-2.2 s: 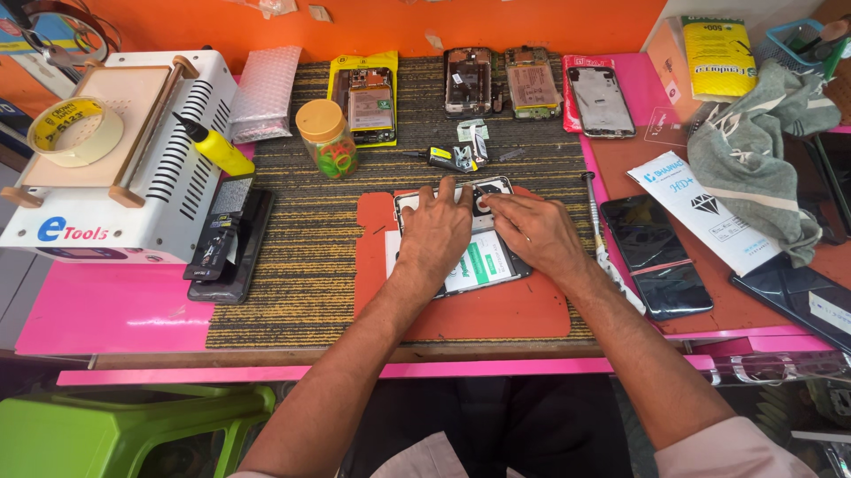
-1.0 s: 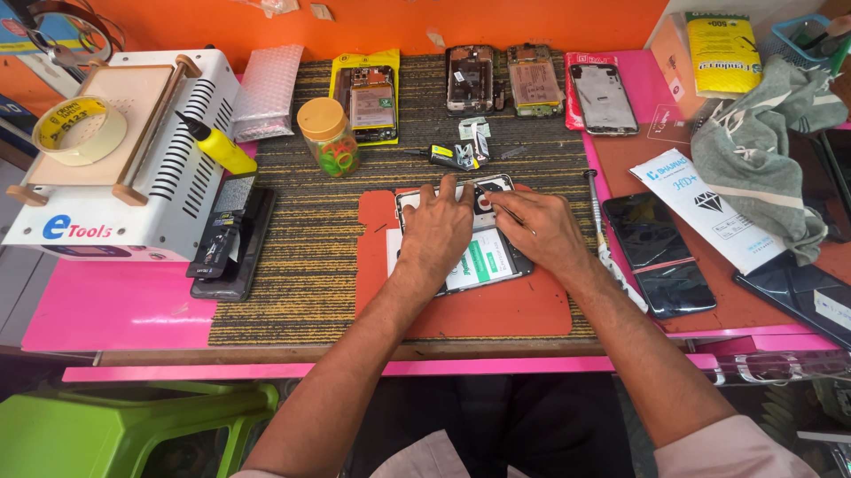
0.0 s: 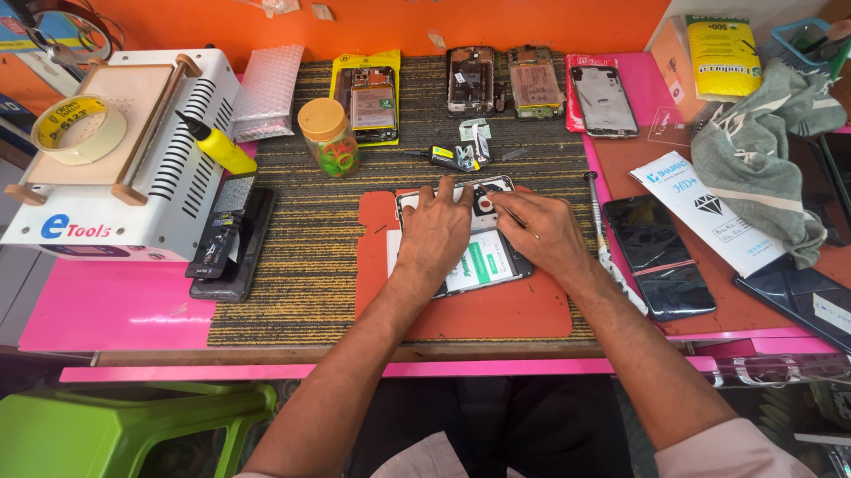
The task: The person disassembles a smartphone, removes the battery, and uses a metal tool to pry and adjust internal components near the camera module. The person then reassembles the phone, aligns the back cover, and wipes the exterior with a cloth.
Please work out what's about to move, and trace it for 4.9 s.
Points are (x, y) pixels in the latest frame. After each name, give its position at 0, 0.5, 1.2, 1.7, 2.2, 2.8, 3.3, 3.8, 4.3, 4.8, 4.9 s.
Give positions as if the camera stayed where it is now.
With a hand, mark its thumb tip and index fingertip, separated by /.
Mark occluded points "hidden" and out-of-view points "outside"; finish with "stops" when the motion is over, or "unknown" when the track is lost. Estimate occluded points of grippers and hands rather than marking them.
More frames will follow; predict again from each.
metal tweezers: (516, 216) (521, 197) (575, 202) (569, 203) (514, 201) (514, 205) (514, 205) (513, 205) (514, 204) (525, 177) (552, 179)
left hand: (455, 214)/(463, 186) (437, 190)/(436, 177) (440, 254)/(428, 222) (464, 185)/(459, 178) (459, 183)/(454, 180) (460, 182)/(454, 181) (444, 202)/(447, 198) (451, 216)/(449, 204) (452, 219)/(452, 203) (454, 188)/(454, 184) (451, 186)/(454, 185)
right hand: (502, 210)/(494, 193) (514, 193)/(512, 176) (551, 196)/(559, 175) (554, 197)/(556, 181) (497, 197)/(489, 188) (497, 202)/(490, 194) (499, 200)/(490, 192) (498, 201)/(491, 191) (495, 201)/(492, 189) (513, 182)/(515, 165) (531, 177)/(531, 158)

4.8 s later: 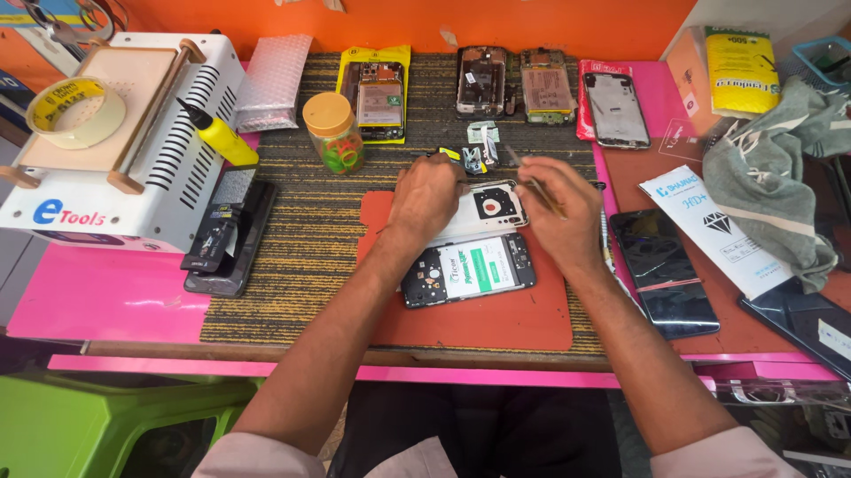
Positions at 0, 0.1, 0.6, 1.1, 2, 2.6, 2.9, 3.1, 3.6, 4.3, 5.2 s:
metal tweezers: (535, 182) (562, 186) hidden hidden (558, 189) (558, 189) (558, 189) (558, 189) (558, 189) (558, 189) hidden
right hand: (522, 187)/(526, 170) (541, 182)/(542, 163) (531, 198)/(519, 179) (484, 193)/(484, 189) (483, 181)/(478, 187) (489, 183)/(481, 180) (486, 185)/(483, 172) stops

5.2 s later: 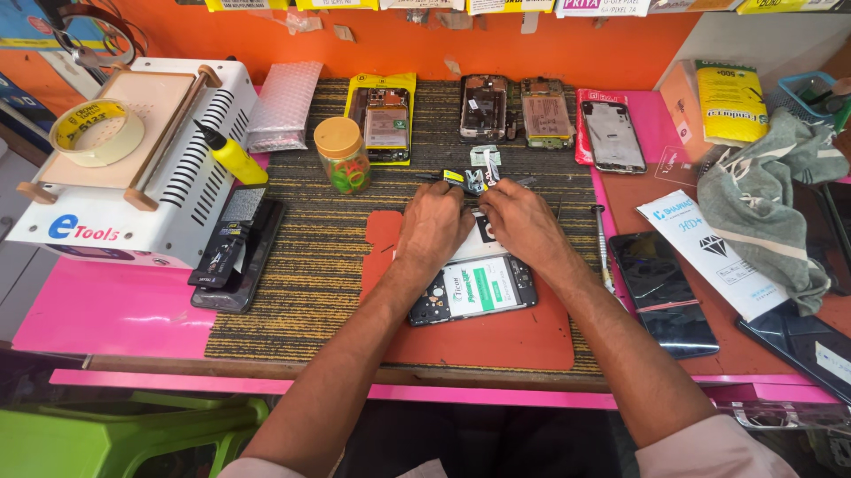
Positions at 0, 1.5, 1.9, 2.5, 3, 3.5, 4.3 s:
metal tweezers: hidden (543, 213) (532, 210) (508, 227) stops
left hand: (466, 213)/(458, 204) (463, 204)/(455, 208) (450, 205)/(456, 206) (451, 207)/(455, 207) (452, 210)/(456, 209) (464, 219)/(457, 211) (459, 213)/(458, 211)
right hand: (485, 208)/(483, 203) (565, 209)/(553, 193) (505, 214)/(506, 209) (484, 224)/(485, 219) stops

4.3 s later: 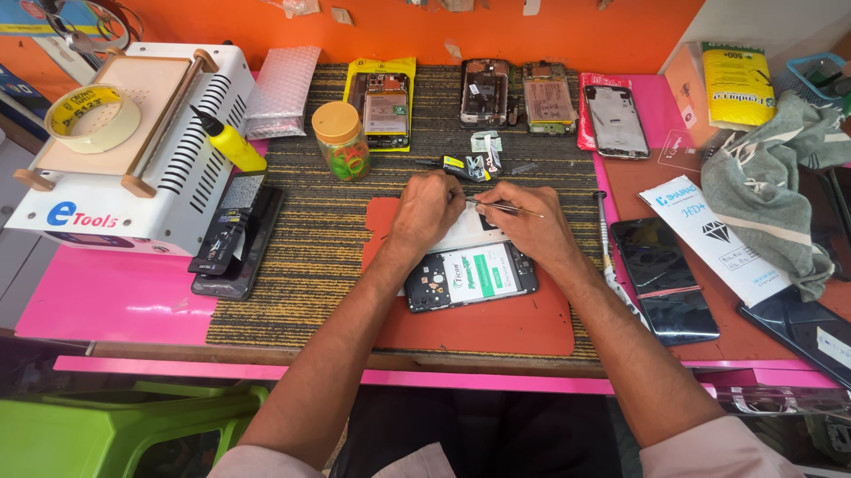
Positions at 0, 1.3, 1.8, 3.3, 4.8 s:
black smartphone body with battery: (471, 276) (471, 276) (481, 271) (495, 261) (588, 240)
metal tweezers: (508, 207) (532, 198) (624, 142) (573, 235) (573, 235)
white paper sheet: (392, 276) (392, 276) (392, 276) (473, 330) (487, 248)
left hand: (458, 197)/(458, 195) (454, 197)/(458, 193) (480, 291)/(468, 261) (471, 248)/(474, 241) (453, 235)/(445, 220)
right hand: (481, 207)/(484, 201) (496, 194)/(499, 187) (596, 192)/(614, 171) (507, 274)/(519, 228) (608, 259)/(597, 256)

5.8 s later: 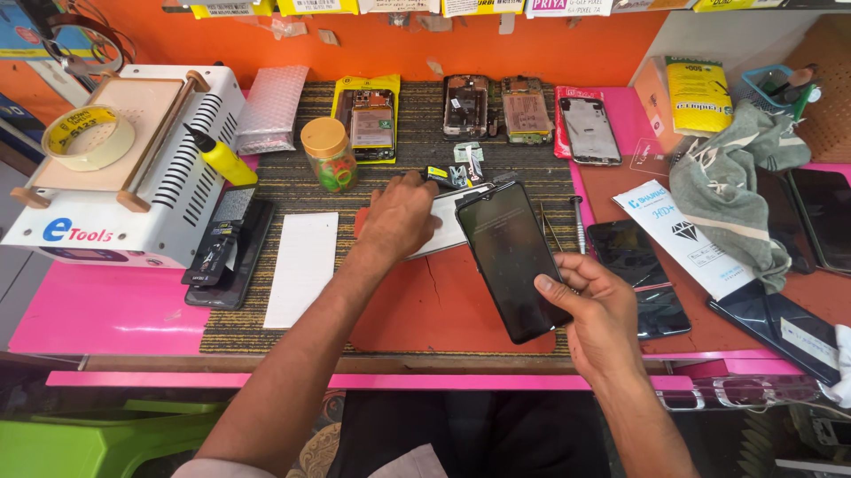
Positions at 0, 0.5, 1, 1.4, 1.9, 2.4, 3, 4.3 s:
black smartphone body with battery: (513, 260) (504, 270) (447, 256) (458, 277) (466, 272) (469, 270) (471, 270) (479, 268)
white phone back cover: (443, 220) (437, 255) (411, 250) stops
left hand: (435, 224)/(430, 197) (425, 262)/(406, 249) (484, 288)/(455, 256) (491, 311)/(451, 253) (497, 313)/(430, 236) (493, 314)/(428, 229) (494, 317)/(432, 227) (503, 313)/(433, 226)
right hand: (541, 282)/(543, 257) (531, 286)/(533, 262) (468, 305)/(476, 275) (502, 269)/(491, 262) (507, 270)/(500, 263) (508, 269)/(501, 265) (510, 270)/(505, 265) (500, 275)/(498, 256)

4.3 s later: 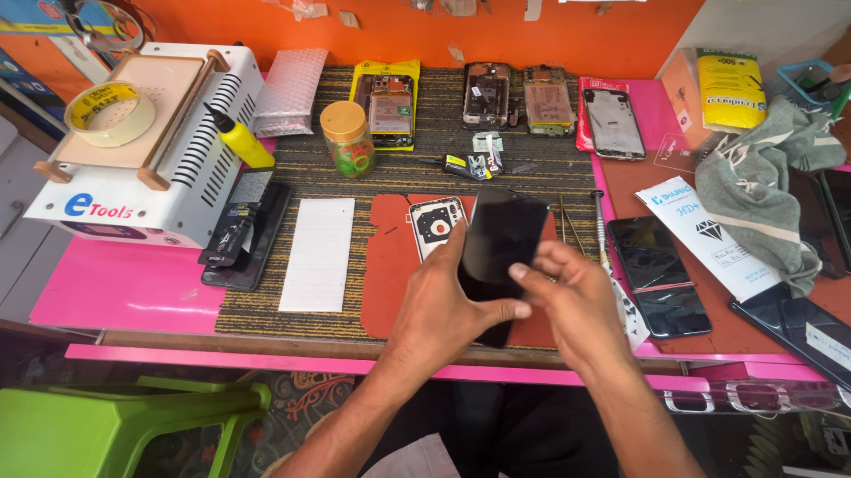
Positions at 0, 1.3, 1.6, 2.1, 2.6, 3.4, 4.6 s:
black smartphone body with battery: (500, 262) (481, 259) (468, 256) (465, 259) (464, 262) (470, 261) (452, 278)
white phone back cover: (437, 239) (445, 264) (459, 264) (461, 263) (461, 265) (470, 254) (445, 261)
left hand: (525, 308)/(455, 217) (435, 279)/(428, 258) (434, 277)/(431, 259) (437, 278)/(435, 263) (447, 283)/(436, 272) (448, 231)/(438, 194) (442, 267)/(441, 251)
right hand: (521, 270)/(518, 251) (495, 242)/(499, 229) (479, 241)/(484, 231) (473, 245)/(489, 237) (472, 249)/(490, 236) (480, 258)/(480, 234) (466, 273)/(462, 253)

